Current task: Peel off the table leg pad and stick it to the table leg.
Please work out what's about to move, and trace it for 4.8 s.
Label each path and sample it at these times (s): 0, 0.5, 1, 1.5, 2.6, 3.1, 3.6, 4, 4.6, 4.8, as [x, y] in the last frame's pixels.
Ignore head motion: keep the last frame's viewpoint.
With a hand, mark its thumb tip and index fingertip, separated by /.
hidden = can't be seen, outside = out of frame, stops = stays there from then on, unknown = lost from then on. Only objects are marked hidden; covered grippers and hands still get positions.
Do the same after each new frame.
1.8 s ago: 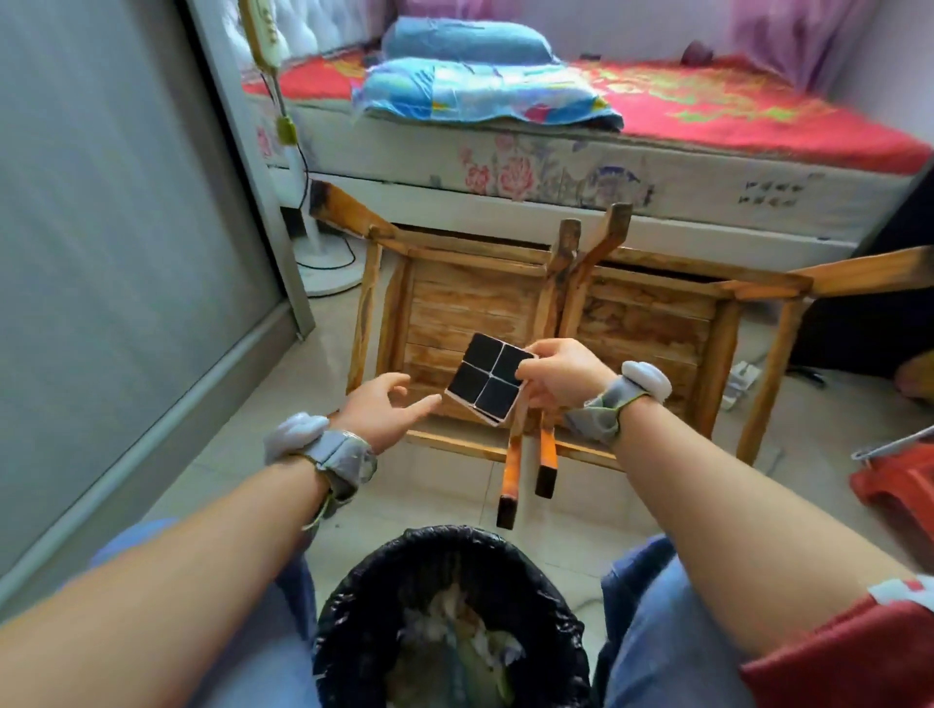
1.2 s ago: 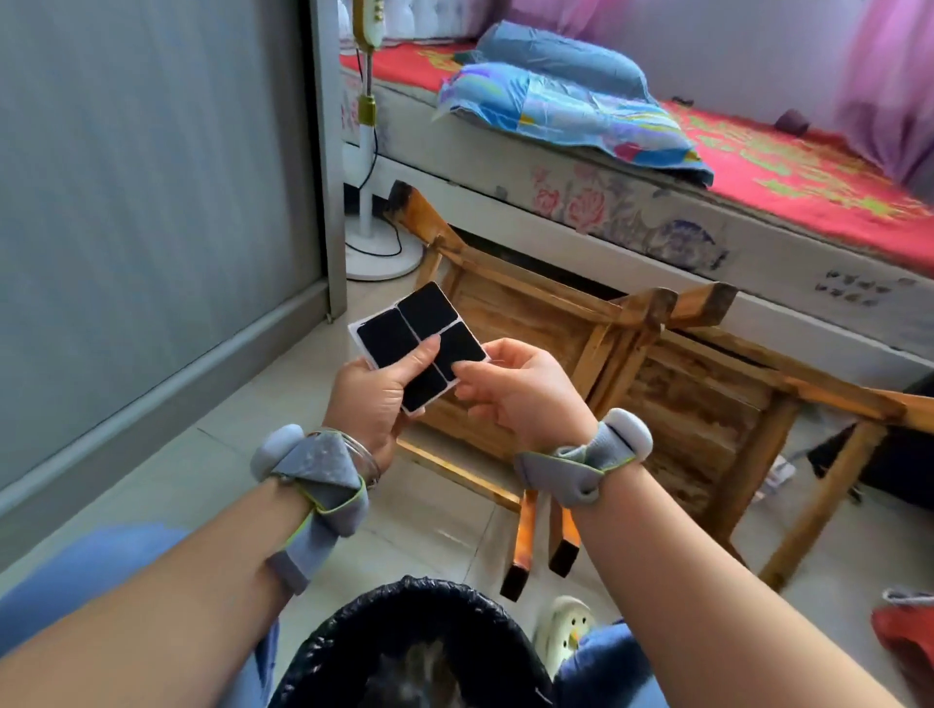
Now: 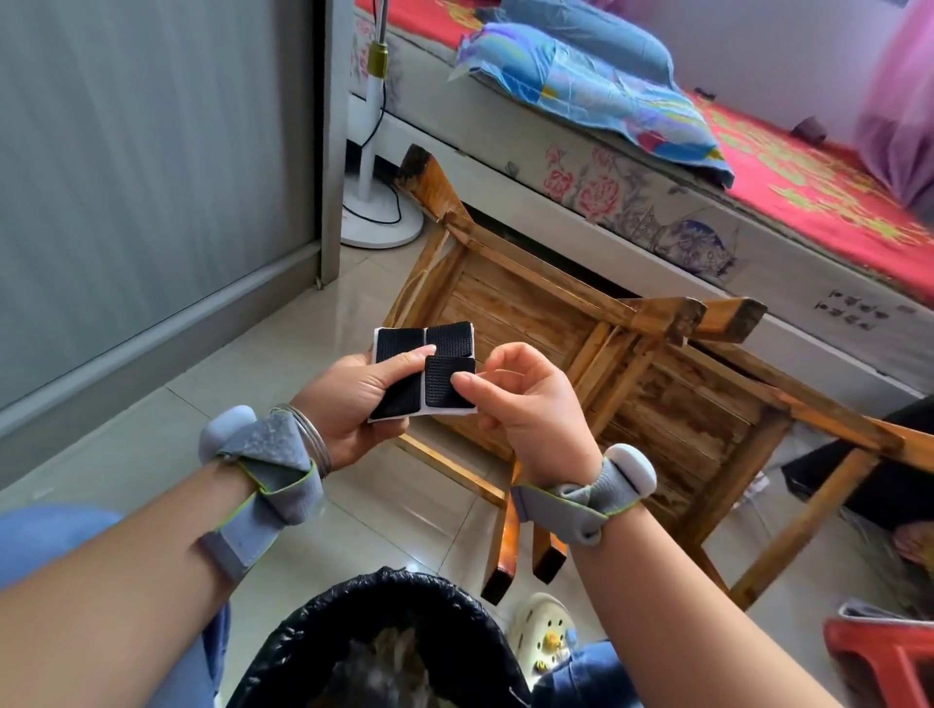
white pad backing sheet: [423, 371] [409, 361] [293, 252] [278, 235] [278, 238] [292, 246] [307, 256] [339, 271] [333, 276] [333, 267]
black square leg pad: [447, 382] [441, 376] [454, 264] [404, 164] stops
black square leg pad: [450, 340] [428, 333] [293, 221] [277, 198] [276, 201] [292, 211] [308, 226] [345, 243] [332, 249] [370, 242]
black square leg pad: [398, 346] [381, 336] [246, 238] [230, 216] [230, 218] [245, 225] [261, 236] [301, 246] stops
black square leg pad: [398, 397] [391, 391] [293, 279] [272, 261] [272, 263] [286, 272] [299, 283] [326, 298] [322, 288] [316, 284]
left hand: [431, 353]/[434, 366] [413, 342]/[409, 347] [293, 225]/[282, 242] [271, 204]/[261, 220] [271, 200]/[251, 221] [290, 216]/[270, 225] [306, 228]/[287, 239] [336, 232]/[320, 264] [305, 227]/[317, 258] [299, 224]/[307, 257]
right hand: [453, 378]/[480, 373] [447, 371]/[451, 360] [467, 266]/[470, 253] [413, 165]/[437, 166] [406, 142]/[414, 150] [390, 165]/[406, 140] [386, 175]/[438, 149] [362, 235]/[376, 205] [346, 253]/[335, 250] [376, 238]/[365, 255]

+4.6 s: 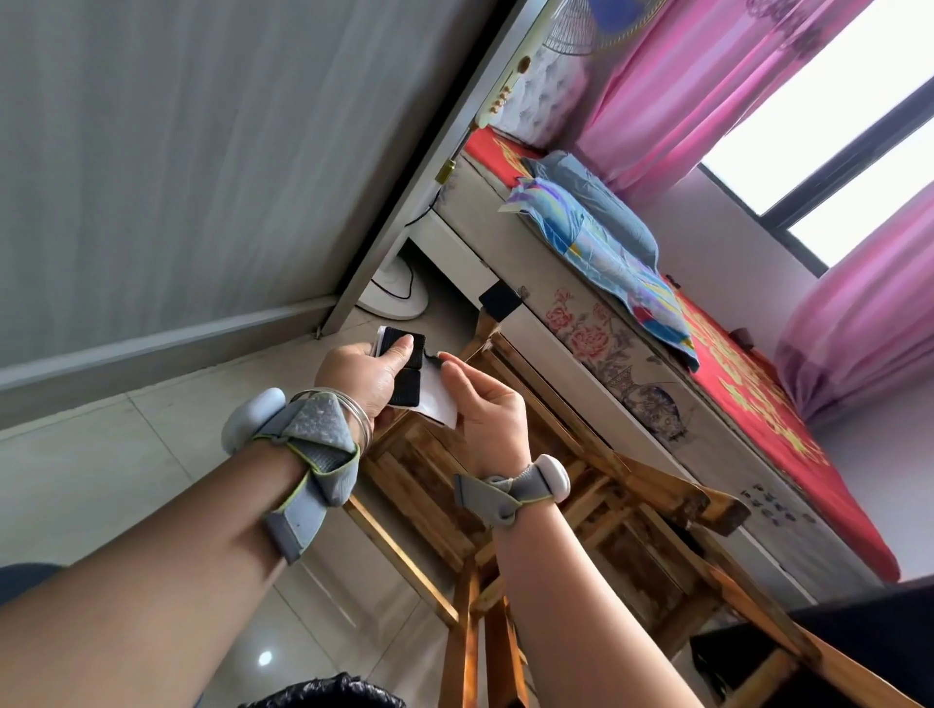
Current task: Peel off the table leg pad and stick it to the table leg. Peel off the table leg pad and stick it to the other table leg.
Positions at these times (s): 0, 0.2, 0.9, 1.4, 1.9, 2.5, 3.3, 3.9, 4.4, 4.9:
white pad backing sheet: [419, 380] [419, 371] [363, 346] [360, 340] [361, 341] [365, 345] [377, 349] [410, 375] [485, 509] [527, 601]
black square leg pad: [433, 361] [460, 362] [255, 505] [263, 513] [262, 510] [262, 510] [263, 508] [273, 509] hidden hidden
black square leg pad: [400, 345] [399, 342] [345, 317] [339, 308] [343, 310] [347, 312] [361, 317] [398, 341] [486, 472] [544, 565]
black square leg pad: [404, 387] [401, 382] [348, 363] [339, 359] [340, 360] [343, 362] [353, 366] [386, 389] [457, 510] [496, 583]
left hand: [413, 332]/[407, 358] [408, 327]/[401, 356] [356, 313]/[359, 336] [361, 323]/[352, 335] [361, 325]/[352, 335] [365, 325]/[355, 335] [378, 333]/[367, 339] [414, 355]/[399, 364] [501, 488]/[491, 503] [552, 573]/[540, 585]
right hand: [445, 368]/[436, 362] [469, 360]/[452, 370] [257, 502]/[269, 494] [273, 508]/[307, 498] [271, 501]/[300, 495] [272, 493]/[296, 499] [262, 503]/[280, 524] [244, 515]/[286, 494] [531, 508]/[520, 492] [566, 550]/[570, 523]

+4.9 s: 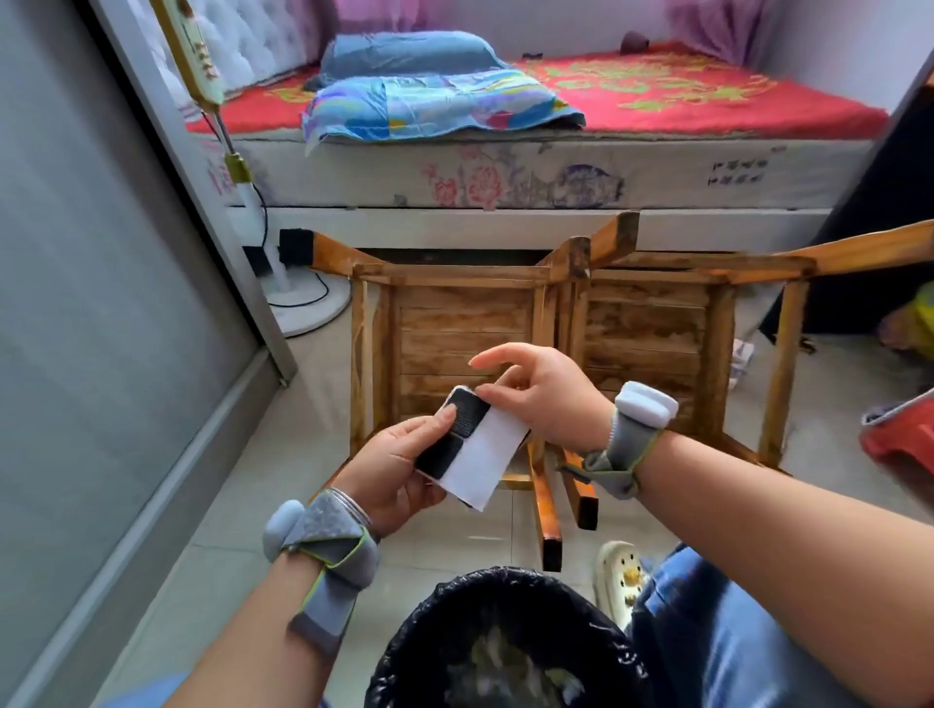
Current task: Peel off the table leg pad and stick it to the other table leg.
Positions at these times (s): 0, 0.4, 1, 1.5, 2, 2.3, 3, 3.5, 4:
white pad backing sheet: [471, 445] [449, 413] [441, 417] [438, 389] [457, 396] [445, 393] [444, 398] [446, 402] [456, 406]
black square leg pad: [466, 410] [465, 381] [476, 339] [610, 212] [575, 253] [576, 256] stops
black square leg pad: [438, 454] [418, 388] [413, 397] [410, 369] [430, 378] [419, 376] [419, 379] [421, 382] [431, 385]
left hand: [460, 414]/[478, 425] [438, 394]/[447, 381] [433, 397]/[439, 391] [431, 369]/[439, 372] [450, 379]/[460, 383] [440, 377]/[448, 380] [439, 380]/[446, 385] [440, 384]/[447, 386] [449, 387]/[456, 391]
right hand: [476, 385]/[469, 363] [478, 374]/[462, 349] [492, 342]/[479, 347] [627, 220]/[624, 214] [585, 244]/[589, 252] [584, 245]/[587, 255] [587, 247]/[590, 257] [578, 236]/[588, 241] [574, 264]/[579, 243]

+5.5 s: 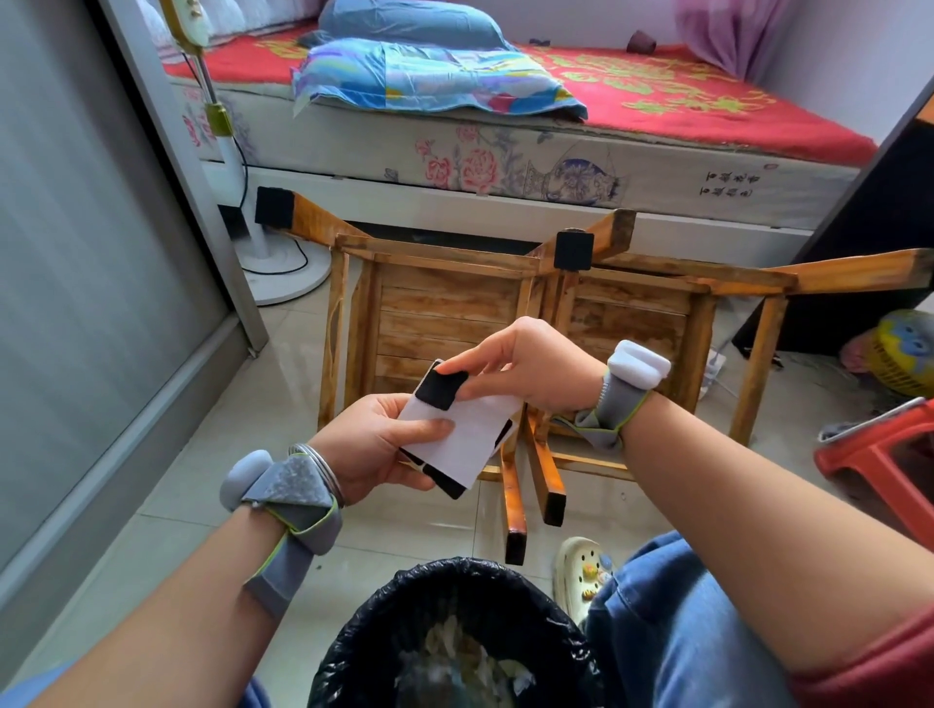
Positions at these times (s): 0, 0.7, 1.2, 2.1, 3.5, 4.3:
white pad backing sheet: [457, 426] [442, 457] [460, 461] [465, 473] [470, 476] [490, 470]
black square leg pad: [439, 385] [510, 417] [516, 522] [516, 551] [515, 548] [520, 555]
left hand: [454, 428]/[459, 421] [441, 470]/[438, 459] [458, 473]/[456, 461] [465, 485]/[463, 473] [470, 486]/[467, 474] [490, 479]/[487, 469]
right hand: [457, 383]/[437, 362] [523, 412]/[510, 407] [521, 521]/[528, 516] [517, 545]/[527, 543] [504, 550]/[510, 512] [536, 431]/[530, 463]

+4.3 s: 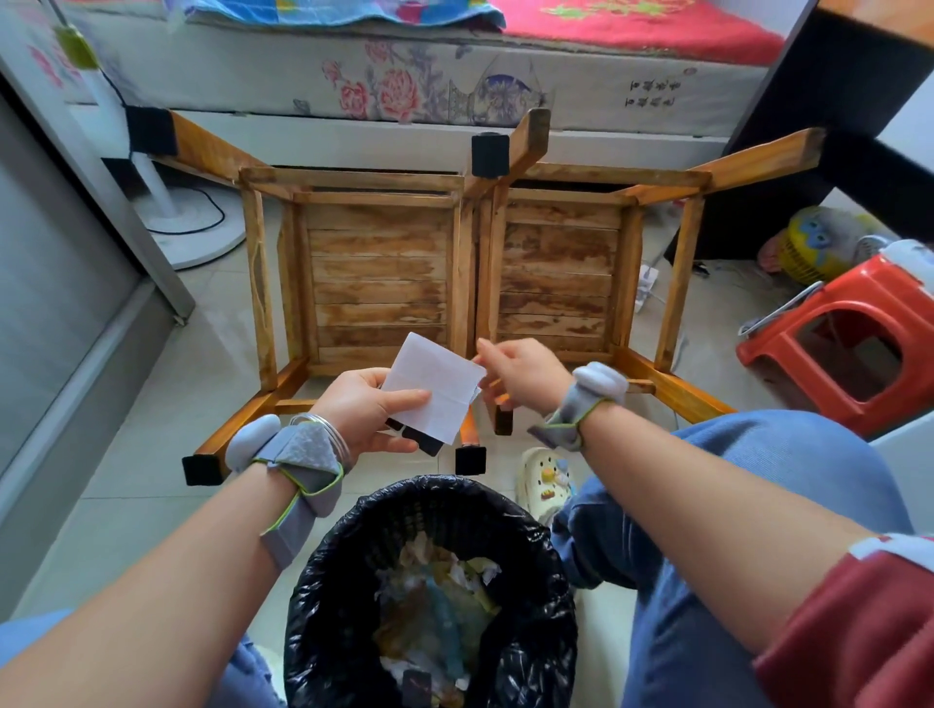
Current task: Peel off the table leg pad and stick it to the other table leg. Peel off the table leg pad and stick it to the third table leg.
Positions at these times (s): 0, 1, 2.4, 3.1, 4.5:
white pad backing sheet: [433, 387] [434, 653] stops
white pad backing sheet: hidden [391, 395] [432, 403] [422, 402] [432, 413]
black square leg pad: hidden [414, 391] [443, 368] [497, 343] [502, 421]
black square leg pad: hidden [396, 427] [466, 411] [455, 409] [463, 421]
left hand: [432, 393]/[429, 386] [394, 398]/[390, 393] [444, 414]/[449, 388] [438, 410]/[431, 394] [447, 421]/[439, 407]
right hand: [474, 345]/[471, 376] [426, 559]/[421, 555] [444, 364]/[431, 355] [503, 335]/[498, 337] [503, 412]/[514, 427]

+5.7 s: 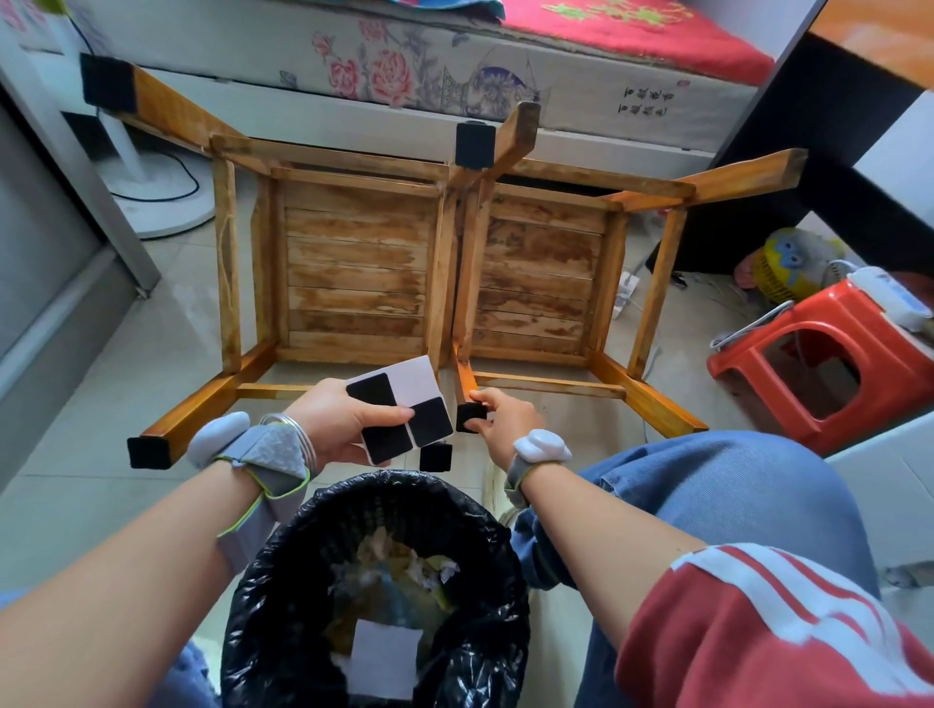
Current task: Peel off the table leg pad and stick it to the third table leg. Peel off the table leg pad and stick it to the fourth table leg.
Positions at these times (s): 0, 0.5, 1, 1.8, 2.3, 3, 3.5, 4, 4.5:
white pad backing sheet: [398, 409] [398, 408] [377, 373] [387, 311] [465, 188] [487, 79] [476, 82] stops
black square leg pad: [429, 422] [429, 420] [412, 378] [519, 201] [531, 111] [525, 125] [527, 122] [526, 126] [519, 131]
left hand: [413, 420]/[407, 405] [412, 416]/[406, 399] [393, 367]/[385, 359] [384, 302]/[380, 307] [461, 166]/[447, 179] [484, 66]/[481, 80] [475, 69]/[471, 82] stops
right hand: [468, 421]/[468, 394] [467, 423]/[471, 396] [416, 370]/[404, 340] [528, 182]/[529, 175] [533, 102]/[541, 94] [523, 113]/[533, 111] [520, 114]/[550, 103] [518, 115]/[546, 112] [523, 97]/[520, 99]

